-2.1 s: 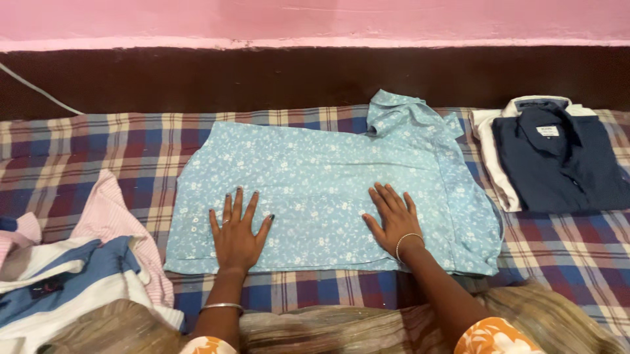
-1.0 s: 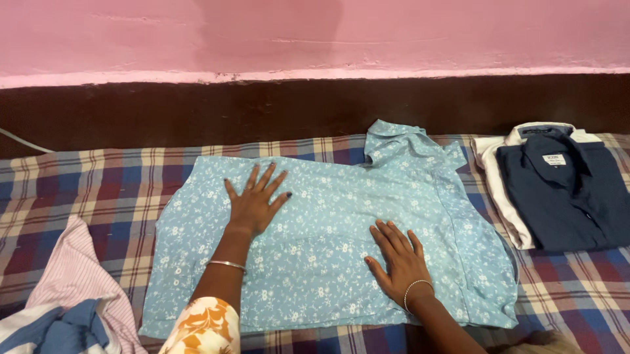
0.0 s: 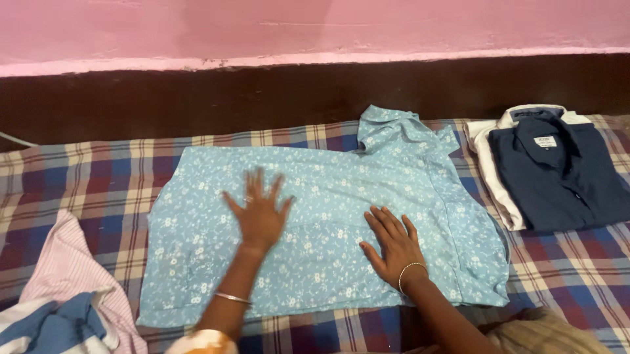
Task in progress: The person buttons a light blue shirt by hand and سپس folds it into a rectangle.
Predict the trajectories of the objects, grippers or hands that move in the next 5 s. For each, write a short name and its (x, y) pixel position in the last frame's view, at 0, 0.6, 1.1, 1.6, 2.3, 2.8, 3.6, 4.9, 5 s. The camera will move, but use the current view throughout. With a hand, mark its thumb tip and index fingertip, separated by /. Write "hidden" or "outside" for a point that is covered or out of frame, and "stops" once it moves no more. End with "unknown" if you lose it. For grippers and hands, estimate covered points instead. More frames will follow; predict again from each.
light blue floral shirt: (327, 228) (327, 228) (327, 228) (327, 228) (323, 233) (332, 227) (330, 240) stops
left hand: (291, 199)/(280, 177) (293, 203)/(281, 179) (294, 207)/(284, 183) (292, 206)/(281, 181) (231, 167)/(242, 158) (205, 164)/(209, 160) (202, 196)/(193, 191) (181, 190)/(178, 193) (180, 190)/(176, 192)
right hand: (364, 243)/(368, 213) (390, 185)/(386, 182) (378, 168)/(384, 148) (379, 185)/(392, 158) (413, 147)/(422, 128) (431, 121)/(437, 117) (398, 203)/(407, 193) (414, 196)/(420, 192) (426, 172)/(442, 166)

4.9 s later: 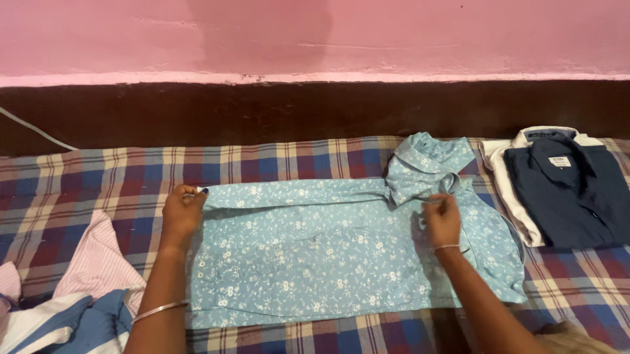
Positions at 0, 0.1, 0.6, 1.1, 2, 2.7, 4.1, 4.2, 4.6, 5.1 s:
left hand: (206, 193)/(202, 196) (205, 193)/(201, 194) (198, 194)/(195, 195) (197, 216)/(193, 217) (271, 218)/(254, 195) (195, 204)/(193, 207) (260, 210)/(242, 187) (248, 207)/(230, 188) (327, 223)/(318, 196) (319, 225)/(311, 197)
right hand: (424, 206)/(430, 202) (437, 183)/(451, 178) (494, 171)/(498, 180) (488, 224)/(486, 225) (345, 221)/(360, 194) stops

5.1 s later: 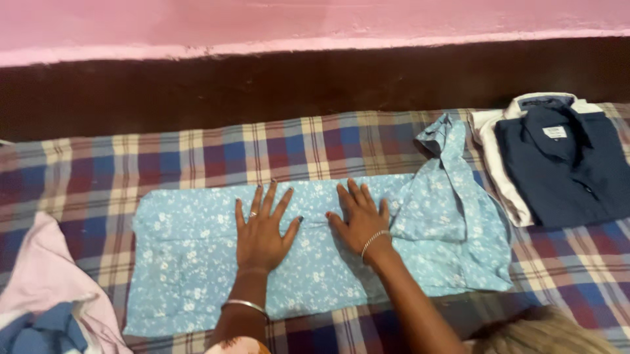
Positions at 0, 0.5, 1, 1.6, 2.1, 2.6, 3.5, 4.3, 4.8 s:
left hand: (300, 219)/(291, 190) (295, 220)/(287, 192) (295, 216)/(287, 187) (291, 217)/(273, 188) (207, 207)/(176, 186) (356, 218)/(349, 190) (281, 195)/(262, 181) (221, 198)/(192, 180) (356, 222)/(344, 189)
right hand: (330, 213)/(344, 182) (395, 205)/(411, 176) (356, 203)/(373, 172) (349, 210)/(363, 182) (351, 208)/(364, 180) (352, 212)/(364, 181) (352, 208)/(364, 179) stops

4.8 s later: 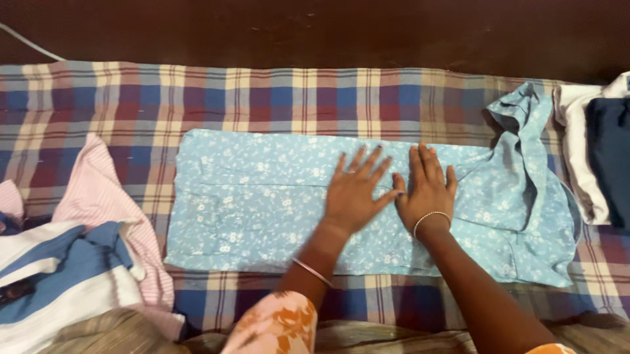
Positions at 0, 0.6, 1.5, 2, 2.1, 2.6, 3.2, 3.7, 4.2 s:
light blue floral shirt: (374, 208) (374, 208) (374, 208) (374, 208) (374, 208) (361, 210) (375, 215) (367, 217) (364, 220)
left hand: (398, 193)/(390, 158) (320, 152)/(300, 125) (249, 169)/(221, 140) (355, 201)/(341, 165) (350, 195)/(341, 161) (343, 192)/(336, 159) (294, 150)/(306, 143) (275, 159)/(277, 130) (236, 182)/(249, 157)
right hand: (398, 177)/(416, 149) (400, 179)/(418, 152) (393, 183)/(411, 155) (390, 181)/(408, 153) (392, 180)/(409, 153) (498, 133)/(520, 121) (447, 193)/(444, 153) (476, 211)/(466, 203) (492, 207)/(485, 198)

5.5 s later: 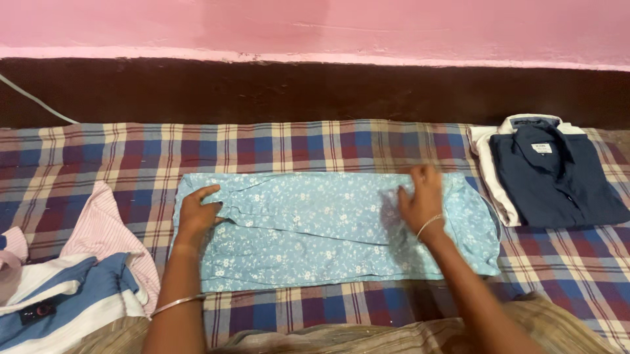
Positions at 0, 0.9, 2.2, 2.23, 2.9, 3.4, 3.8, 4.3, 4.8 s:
left hand: (218, 206)/(220, 188) (220, 200)/(216, 186) (398, 251)/(395, 224) (398, 248)/(396, 224) (394, 242)/(397, 234) (393, 238)/(397, 230) (391, 237)/(394, 231) (361, 220)/(367, 210) (316, 238)/(317, 212)
right hand: (400, 189)/(404, 173) (315, 198)/(327, 170) (439, 192)/(439, 190) (440, 192)/(439, 190) (457, 183)/(463, 180) (409, 198)/(420, 175) (417, 199)/(424, 177) (392, 216)/(390, 213) (392, 231)/(394, 225)

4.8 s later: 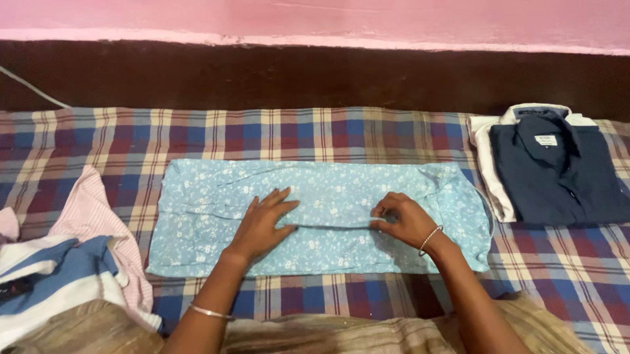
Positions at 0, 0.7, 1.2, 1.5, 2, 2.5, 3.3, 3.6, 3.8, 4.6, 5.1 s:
left hand: (294, 230)/(297, 203) (294, 200)/(293, 195) (271, 203)/(280, 195) (251, 205)/(268, 186) (219, 212)/(236, 181) (287, 196)/(292, 178) (288, 209)/(281, 181) (285, 209)/(279, 180) (287, 209)/(282, 181) (287, 209)/(280, 182) (287, 203)/(278, 176)
right hand: (374, 226)/(377, 220) (386, 217)/(387, 209) (389, 205)/(390, 199) (389, 202)/(388, 202) (386, 215)/(385, 218) (397, 218)/(385, 214) (382, 197)/(381, 184) (370, 171)/(409, 157) (389, 176)/(432, 166) (361, 178)/(401, 158) (333, 187)/(362, 168)

